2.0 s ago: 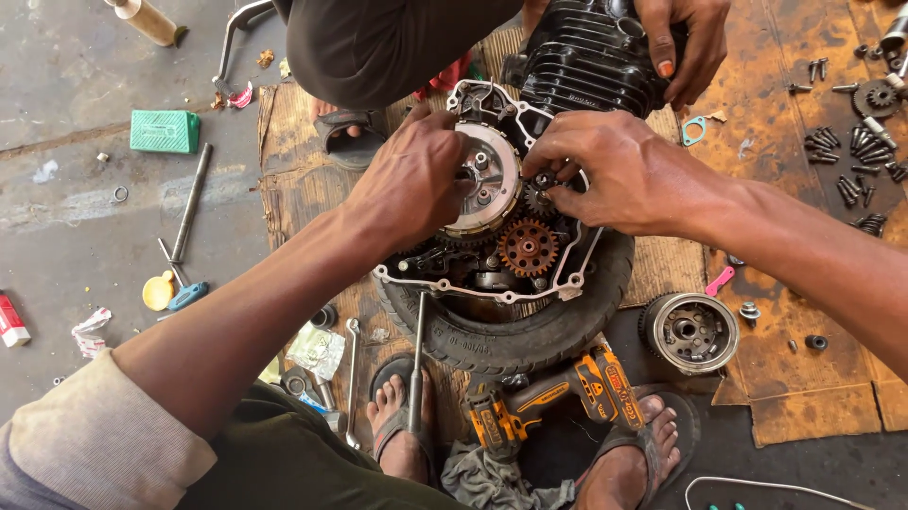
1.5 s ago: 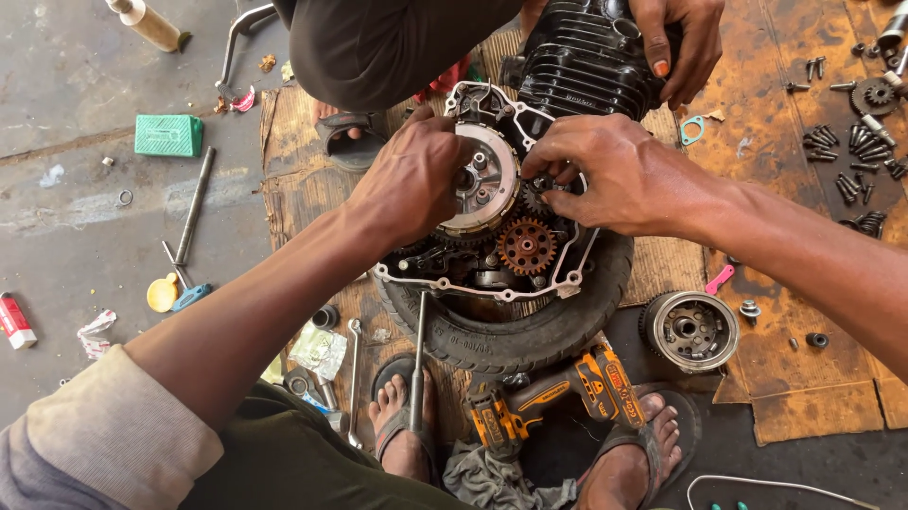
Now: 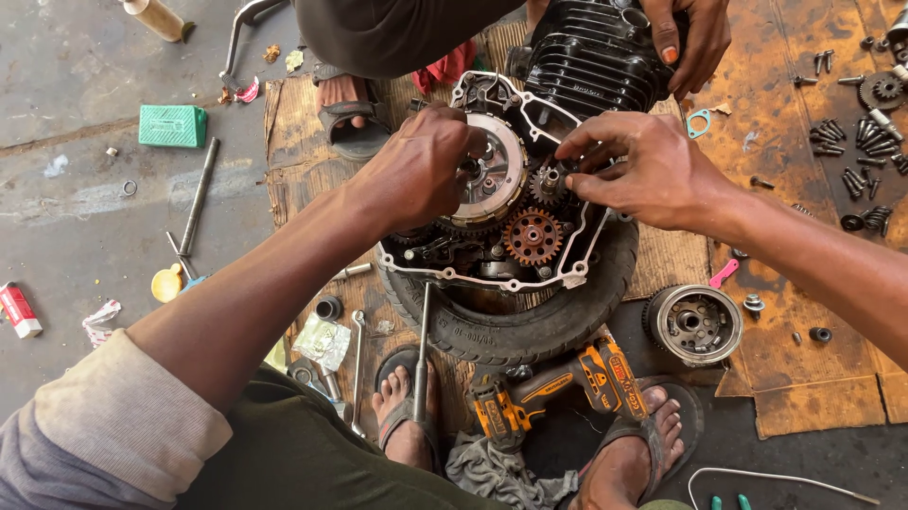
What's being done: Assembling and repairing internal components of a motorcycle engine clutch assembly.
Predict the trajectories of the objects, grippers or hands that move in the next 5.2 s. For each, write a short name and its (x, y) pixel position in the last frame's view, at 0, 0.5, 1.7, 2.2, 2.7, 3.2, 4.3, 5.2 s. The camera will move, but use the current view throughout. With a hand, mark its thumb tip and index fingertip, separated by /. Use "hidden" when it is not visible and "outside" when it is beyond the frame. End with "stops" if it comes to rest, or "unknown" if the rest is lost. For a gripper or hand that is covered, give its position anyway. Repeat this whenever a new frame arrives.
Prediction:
left hand: (460, 173)/(473, 157) (471, 168)/(461, 153) (474, 172)/(465, 159) (472, 174)/(466, 155) (460, 174)/(462, 158) (466, 155)/(461, 156) (466, 160)/(479, 152) (483, 169)/(460, 151)

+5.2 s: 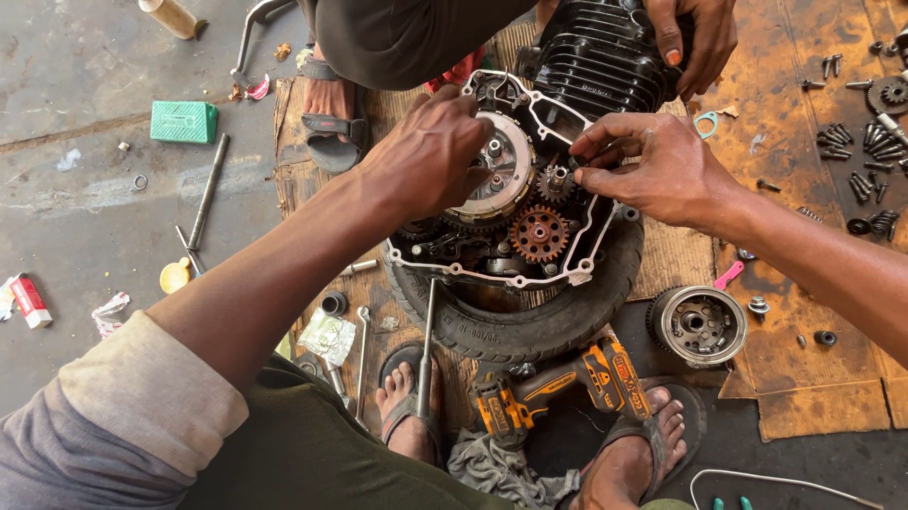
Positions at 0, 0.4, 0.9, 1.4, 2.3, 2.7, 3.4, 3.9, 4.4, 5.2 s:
left hand: (487, 170)/(464, 152) (468, 164)/(469, 162) (486, 169)/(465, 167) (467, 166)/(486, 154) (460, 162)/(476, 156) (486, 170)/(463, 159) (457, 166)/(472, 156) (454, 168)/(458, 161) (464, 163)/(462, 157) (466, 161)/(462, 161)

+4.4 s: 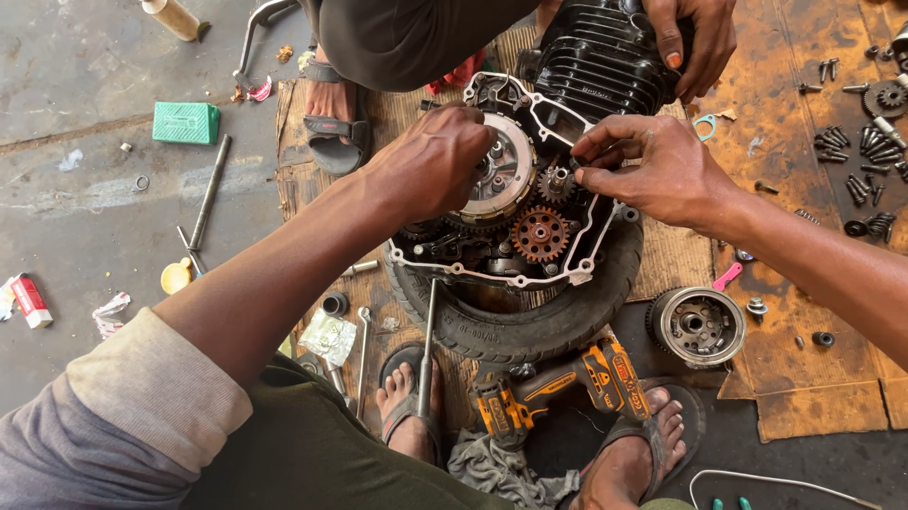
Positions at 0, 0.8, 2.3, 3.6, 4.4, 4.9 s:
left hand: (466, 166)/(464, 160) (468, 164)/(464, 164) (477, 169)/(475, 169) (434, 88)/(436, 93) stops
right hand: (584, 179)/(579, 158) (585, 181)/(581, 158) (585, 178)/(582, 158) (475, 178)/(476, 154) (476, 172)/(470, 145) (483, 168)/(474, 148)

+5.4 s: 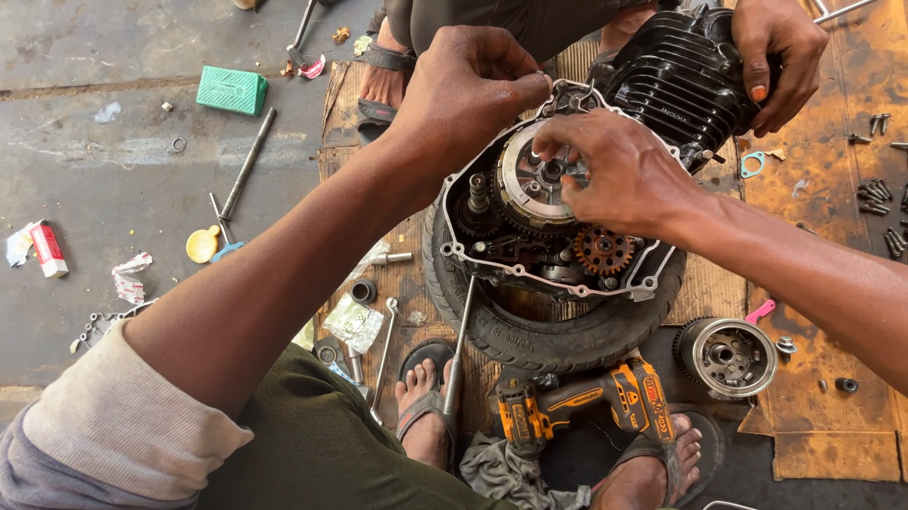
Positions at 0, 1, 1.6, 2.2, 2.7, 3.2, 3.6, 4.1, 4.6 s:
small shiny metal lock nut: hidden hidden hidden (538, 97) (591, 138) (638, 175) (672, 201) (666, 196) (664, 191)
left hand: (543, 88)/(536, 90) (543, 91)/(534, 90) (543, 105)/(534, 87) (545, 115)/(530, 90) (635, 161)/(634, 139) (640, 200)/(656, 187) (643, 199)/(674, 158) (641, 201)/(652, 181) (649, 205)/(655, 173)
right hand: (558, 182)/(546, 149) (598, 168)/(552, 148) (610, 168)/(548, 143) (615, 165)/(550, 138) (711, 161)/(681, 130) (697, 214)/(701, 191) (675, 220)/(686, 184) stops

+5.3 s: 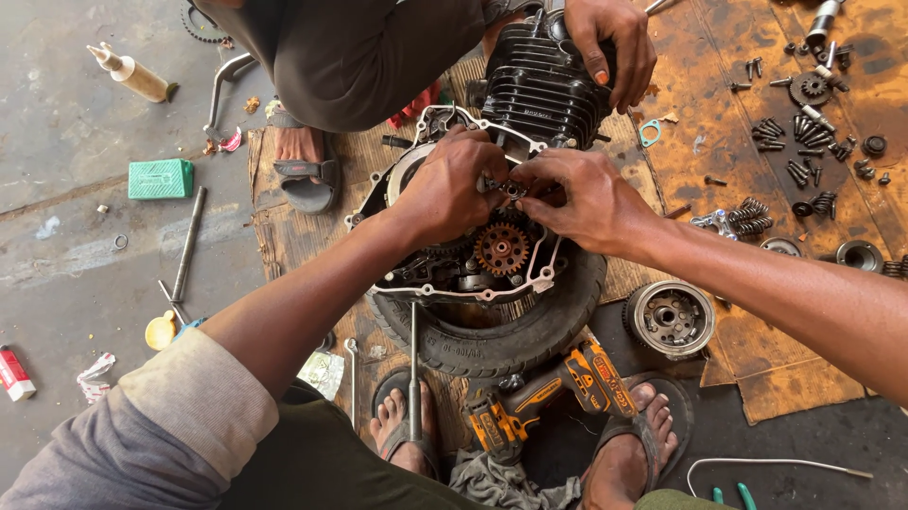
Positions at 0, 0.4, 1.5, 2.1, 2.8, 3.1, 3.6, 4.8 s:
left hand: (503, 198)/(497, 180) (499, 202)/(491, 195) (498, 202)/(497, 189) (470, 134)/(456, 141) (444, 169)/(441, 156) stops
right hand: (523, 206)/(516, 175) (521, 209)/(515, 179) (515, 212)/(513, 183) (517, 211)/(505, 195) (508, 212)/(516, 187) (504, 215)/(533, 188) (514, 205)/(505, 182) (502, 202)/(526, 179)

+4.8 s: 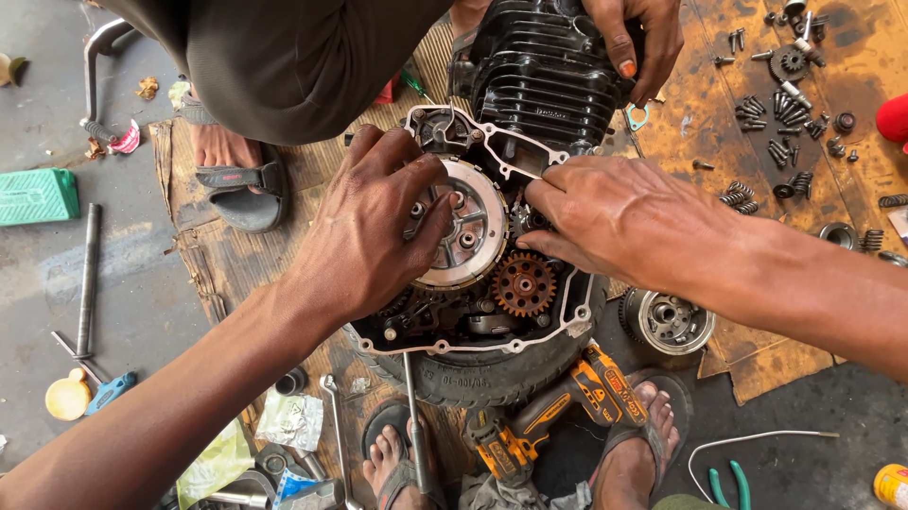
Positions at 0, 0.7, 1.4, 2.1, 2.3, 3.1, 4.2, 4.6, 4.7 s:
left hand: (450, 201)/(439, 182) (450, 204)/(446, 181) (455, 209)/(445, 183) (463, 258)/(434, 230) stops
right hand: (528, 239)/(555, 205) (551, 239)/(523, 211) (550, 247)/(534, 209) (572, 255)/(542, 223) (564, 248)/(544, 218) (555, 236)/(539, 212) (561, 251)/(549, 219) (568, 245)/(539, 221) (571, 243)/(538, 218)

